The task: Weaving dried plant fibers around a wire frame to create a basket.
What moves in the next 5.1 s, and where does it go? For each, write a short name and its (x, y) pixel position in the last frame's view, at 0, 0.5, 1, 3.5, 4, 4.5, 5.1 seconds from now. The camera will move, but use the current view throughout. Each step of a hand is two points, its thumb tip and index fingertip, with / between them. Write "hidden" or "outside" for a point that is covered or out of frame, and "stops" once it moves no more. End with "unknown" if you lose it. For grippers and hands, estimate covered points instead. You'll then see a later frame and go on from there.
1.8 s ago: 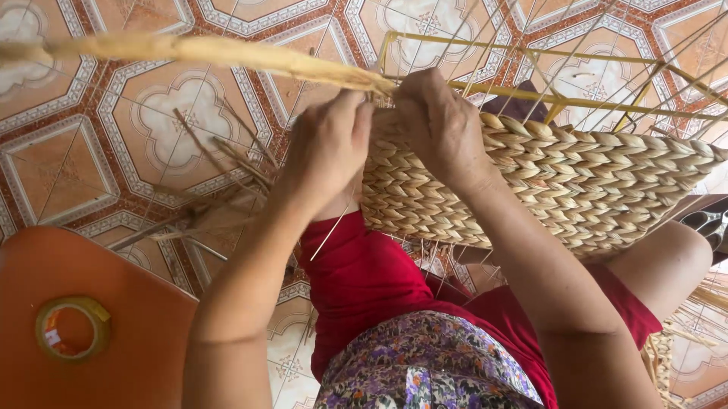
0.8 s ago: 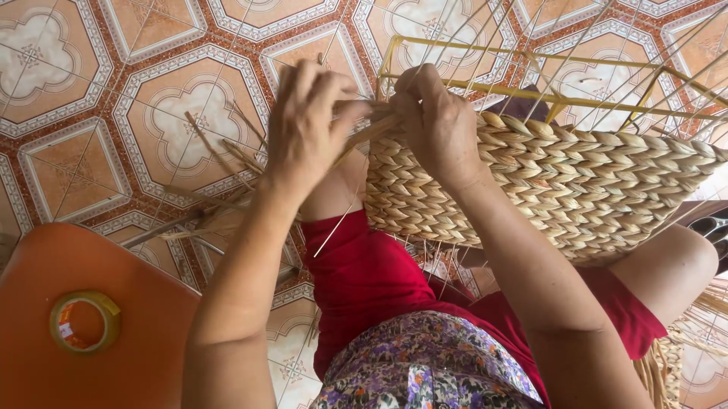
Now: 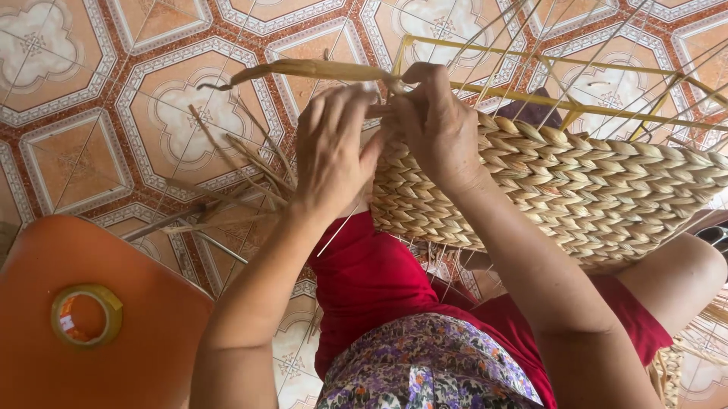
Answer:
partly woven basket on yellow wire frame: (540, 168) (552, 170) (544, 169) (509, 161) stops
long dried fiber strand: (313, 69) (365, 158) (207, 56) (342, 164) stops
shorter dried fiber strand: (375, 111) (363, 65) (358, 160) hidden hidden hidden (407, 165)
thin pale reed strip: hidden hidden hidden hidden outside (697, 317) (586, 321)
left hand: (381, 131)/(368, 112) (387, 97)/(400, 95) (371, 93)/(382, 89) unknown
right hand: (400, 98)/(413, 88) (423, 133)/(410, 81) (396, 125)/(392, 93) (718, 282)/(721, 278) outside outside outside

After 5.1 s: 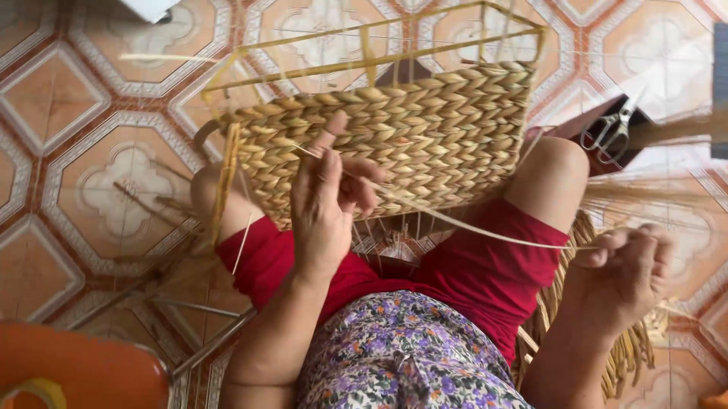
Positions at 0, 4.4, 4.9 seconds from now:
thin pale reed strip: (455, 222) (252, 246) (455, 218)
left hand: (328, 157)/(351, 125) (413, 386)/(433, 384) (442, 232)/(443, 218)
right hand: (655, 247)/(641, 249) outside (510, 216)/(503, 208)

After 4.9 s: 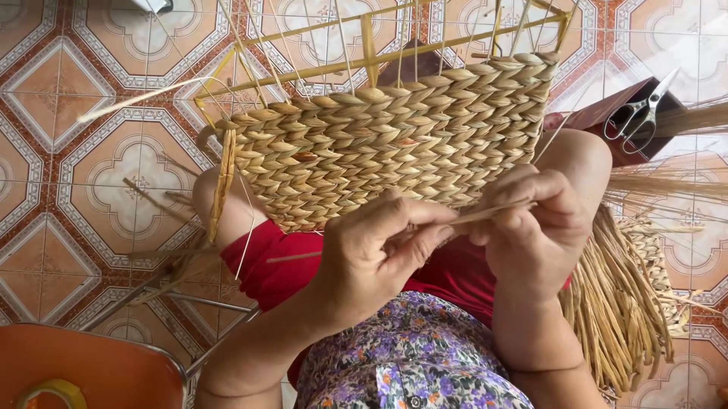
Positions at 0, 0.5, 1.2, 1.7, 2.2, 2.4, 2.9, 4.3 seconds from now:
thin pale reed strip: (461, 219) (442, 200) (432, 178) (415, 171) (424, 168) (424, 173) (395, 170) (318, 141)
left hand: (448, 234)/(449, 219) (420, 201)/(422, 202) (430, 174)/(430, 173) (411, 163)/(407, 157) (421, 183)/(408, 190) (412, 180)/(403, 187) (391, 159)/(381, 164) (251, 68)/(275, 100)
right hand: (518, 215)/(510, 207) (487, 185)/(477, 183) (436, 186)/(436, 182) (426, 170)/(421, 170) (433, 161)/(433, 165) (440, 154)/(436, 155) (403, 180)/(400, 182) (379, 229)/(383, 226)

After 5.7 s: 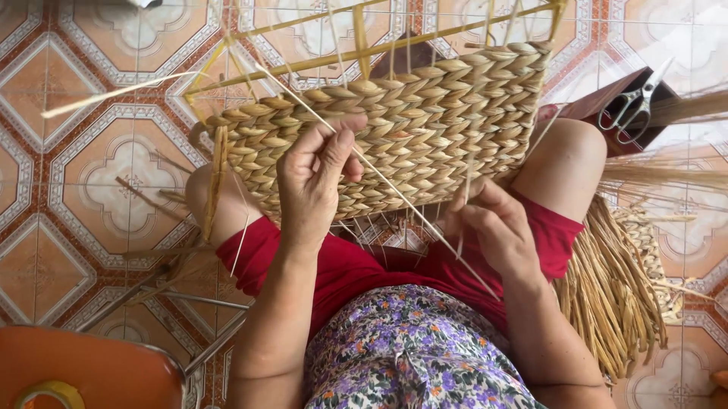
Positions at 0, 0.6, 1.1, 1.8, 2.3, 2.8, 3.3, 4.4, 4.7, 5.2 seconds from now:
partly woven basket on yellow wire frame: (375, 119) (375, 119) (375, 119) (375, 119) (375, 119) (375, 119) (375, 119) (361, 127) stops
long dried fiber strand: (215, 182) (215, 182) (215, 182) (215, 182) (215, 182) (215, 182) (215, 182) (215, 182) (162, 181) (195, 205)
thin pale reed strip: hidden hidden hidden (710, 156) (462, 158) (299, 261) (284, 269) hidden hidden hidden
left hand: (347, 134)/(363, 124) (465, 184)/(472, 156) (444, 174)/(454, 162) (459, 194)/(468, 182) (378, 203)/(382, 163) (244, 194)/(274, 183) (240, 197)/(267, 182) (203, 197)/(213, 175) (175, 182)/(134, 170) (211, 149)/(162, 129)
right hand: (465, 208)/(453, 201) outside outside outside (494, 147)/(466, 133) (363, 200)/(347, 203) (293, 237)/(298, 245) (75, 90)/(87, 101) (178, 83)/(177, 82) (185, 98)/(180, 88)

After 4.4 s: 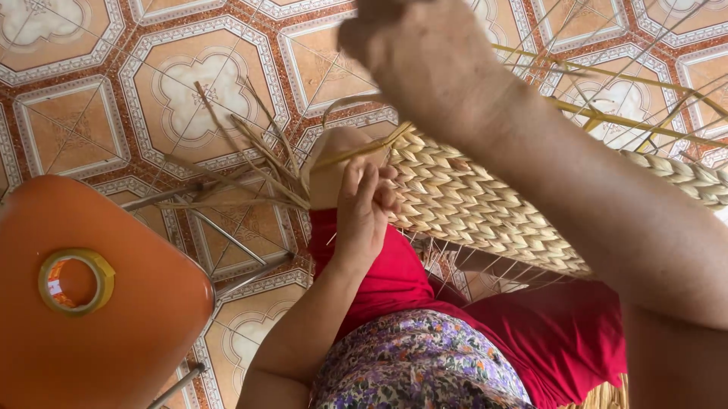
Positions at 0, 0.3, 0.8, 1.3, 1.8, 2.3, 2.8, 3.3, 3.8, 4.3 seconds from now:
partly woven basket on yellow wire frame: (535, 187) (526, 183) (525, 184) (529, 190) (531, 186) (533, 182) (546, 181) (549, 183) (551, 184) (567, 187)
long dried fiber strand: (353, 152) (339, 135) (348, 170) (339, 104) (342, 107) (255, 155) (264, 169) (267, 158) (270, 158) (281, 148)
shorter dried fiber strand: (350, 101) (350, 101) (350, 101) (350, 101) (355, 69) (371, 76) (388, 84) (389, 67) (426, 74) (421, 153)
thin pale reed strip: hidden hidden hidden hidden hidden (390, 158) (412, 98) (413, 89) (422, 83) hidden
left hand: (373, 172)/(378, 152) (371, 149)/(352, 122) (418, 139)/(394, 99) (405, 106)/(399, 95) (408, 102)/(408, 99) (406, 95)/(406, 88) (415, 91)/(424, 90) (422, 118)/(437, 94) (430, 117)/(438, 94) (425, 118)/(429, 94)
right hand: (387, 39)/(388, 53) (424, 67)/(424, 66) (412, 79)/(416, 69) (411, 90)/(419, 90) (398, 88)/(410, 77) (392, 86)/(405, 88) (452, 81)/(456, 86) (460, 88)/(455, 80) (465, 106)/(482, 104) (445, 214)/(452, 212)

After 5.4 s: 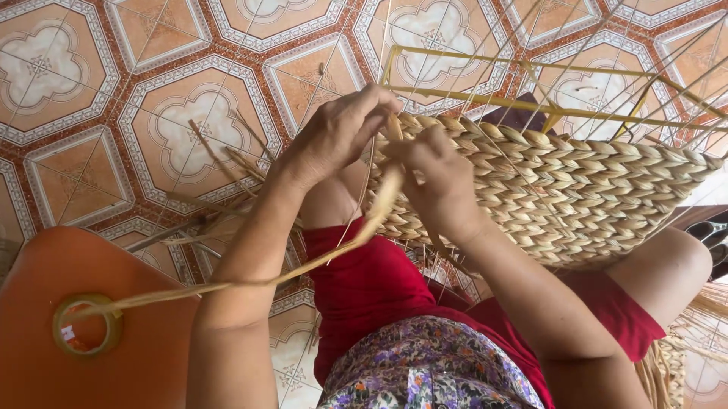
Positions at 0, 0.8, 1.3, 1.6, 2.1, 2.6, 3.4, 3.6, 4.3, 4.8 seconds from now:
partly woven basket on yellow wire frame: (540, 170) (542, 180) (534, 180) (535, 180) (540, 179) (544, 181) (535, 179) (538, 177) (536, 183) (535, 184)
long dried fiber strand: (341, 248) (503, 219) (493, 171) (473, 171) (529, 213) (640, 323) (476, 228) (453, 186) (538, 166) (561, 154)
shorter dried fiber strand: (438, 244) (416, 212) (423, 228) (425, 223) (439, 206) (488, 174) (512, 152) (544, 161) (468, 154) (505, 199)
thin pale reed strip: (381, 97) (381, 92) (386, 91) (389, 83) (393, 87) (389, 67) (380, 95) (382, 83) (331, 78) (462, 143)
left hand: (388, 117)/(388, 106) (379, 102)/(381, 97) (410, 118)/(419, 112) (401, 101)/(412, 105) (401, 108)/(408, 111) (411, 103)/(411, 105) (395, 105)/(396, 102) (416, 110)/(412, 101) (420, 111)/(422, 117) (454, 141)/(463, 127)
right hand: (402, 159)/(397, 144) (407, 133)/(406, 124) (485, 166)/(500, 150) (478, 176)/(491, 168) (454, 201)/(432, 197) (439, 138)/(432, 135) (512, 166)/(532, 159) (461, 199)/(474, 184) (475, 112)/(466, 112) (530, 150)/(541, 127)

